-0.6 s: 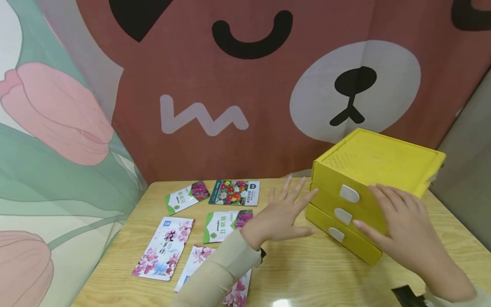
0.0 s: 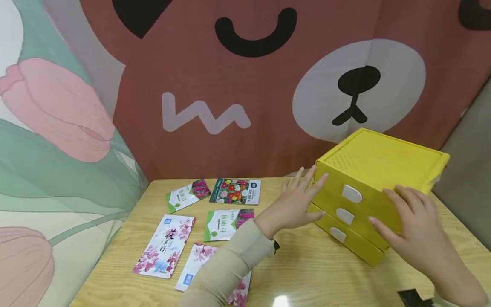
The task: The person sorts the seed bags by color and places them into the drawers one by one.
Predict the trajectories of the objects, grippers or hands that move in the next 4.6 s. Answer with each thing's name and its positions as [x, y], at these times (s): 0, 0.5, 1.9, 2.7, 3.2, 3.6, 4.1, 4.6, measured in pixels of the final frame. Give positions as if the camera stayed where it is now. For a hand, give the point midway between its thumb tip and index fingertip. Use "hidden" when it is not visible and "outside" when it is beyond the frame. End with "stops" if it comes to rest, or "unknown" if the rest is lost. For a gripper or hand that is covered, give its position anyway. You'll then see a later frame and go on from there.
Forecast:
yellow plastic drawer box: [376, 188] [376, 188] [373, 188] [374, 187] [373, 188] [369, 187] [365, 187] [358, 186]
left hand: [329, 194] [338, 188] [339, 176] [338, 174] [337, 173] [334, 175] [331, 176] [326, 177]
right hand: [379, 205] [395, 203] [404, 204] [404, 205] [404, 205] [401, 205] [396, 206] [390, 205]

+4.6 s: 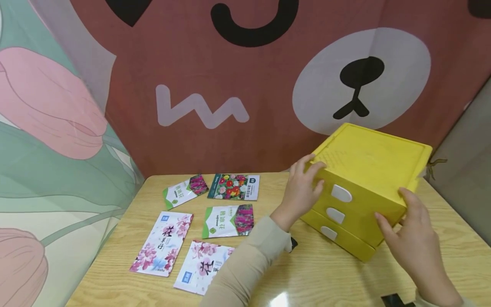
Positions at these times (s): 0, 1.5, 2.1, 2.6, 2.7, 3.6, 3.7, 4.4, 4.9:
yellow plastic drawer box: [363, 185] [331, 179] [319, 178] [311, 176] stops
left hand: [327, 173] [303, 175] [294, 174] [286, 174] [285, 174] [291, 181] [292, 181] [304, 185] [306, 185]
right hand: [393, 203] [364, 190] [354, 184] [344, 181] [343, 180] [346, 178] [347, 178] [357, 170] [357, 170]

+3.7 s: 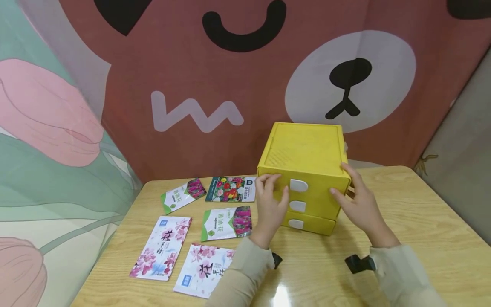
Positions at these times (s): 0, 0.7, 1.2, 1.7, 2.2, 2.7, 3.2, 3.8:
left hand: [287, 182] [299, 185] [301, 184] [299, 192] [299, 208] [298, 215] [297, 229] [297, 235]
right hand: [340, 176] [348, 168] stops

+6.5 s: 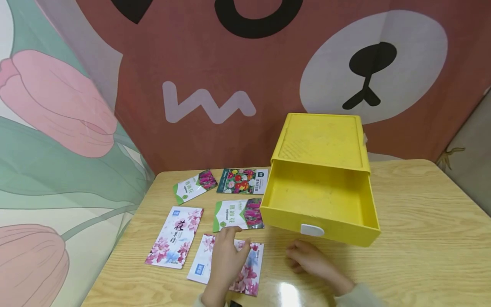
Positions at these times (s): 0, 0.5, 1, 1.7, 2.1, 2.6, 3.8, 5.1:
white seed bag with pink flowers: [238, 269] [238, 269] [238, 269] [229, 263] [230, 264] [235, 260] [239, 250] [243, 242]
left hand: [248, 237] [235, 240] [212, 241] [201, 249] [204, 249] [211, 249] [213, 243] [206, 227]
right hand: [288, 253] [276, 257] [268, 260] [268, 262] [265, 256] [267, 259] [273, 249] [283, 243]

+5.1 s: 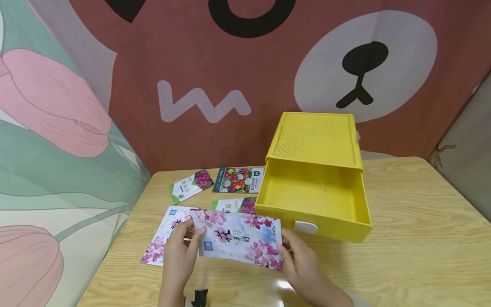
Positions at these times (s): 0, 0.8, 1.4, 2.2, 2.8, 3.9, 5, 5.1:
white seed bag with pink flowers: [237, 239] [257, 226] [269, 215] [294, 197] [292, 198] [306, 186] [304, 193] [304, 193]
left hand: [202, 225] [215, 208] [224, 195] [242, 176] [242, 173] [257, 161] [259, 172] [259, 173]
right hand: [278, 239] [310, 225] [328, 215] [356, 197] [358, 193] [372, 181] [363, 184] [364, 184]

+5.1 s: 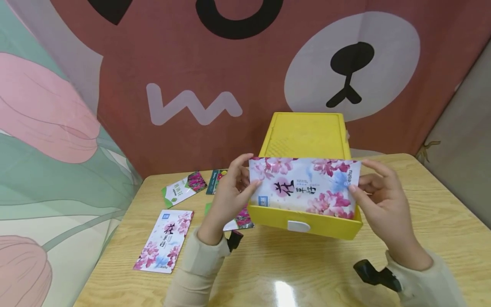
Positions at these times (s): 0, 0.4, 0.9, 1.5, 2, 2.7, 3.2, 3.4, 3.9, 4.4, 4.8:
white seed bag with pink flowers: [304, 187] [303, 189] [303, 188] [303, 192] [304, 192] [304, 190] [304, 191] [304, 193] [304, 195] stops
left hand: [258, 170] [258, 173] [258, 174] [264, 181] [268, 179] [282, 177] [288, 178] [289, 180] [290, 186] stops
right hand: [361, 174] [361, 176] [361, 177] [356, 181] [348, 181] [333, 180] [324, 183] [321, 186] [318, 191] [319, 194] [320, 195]

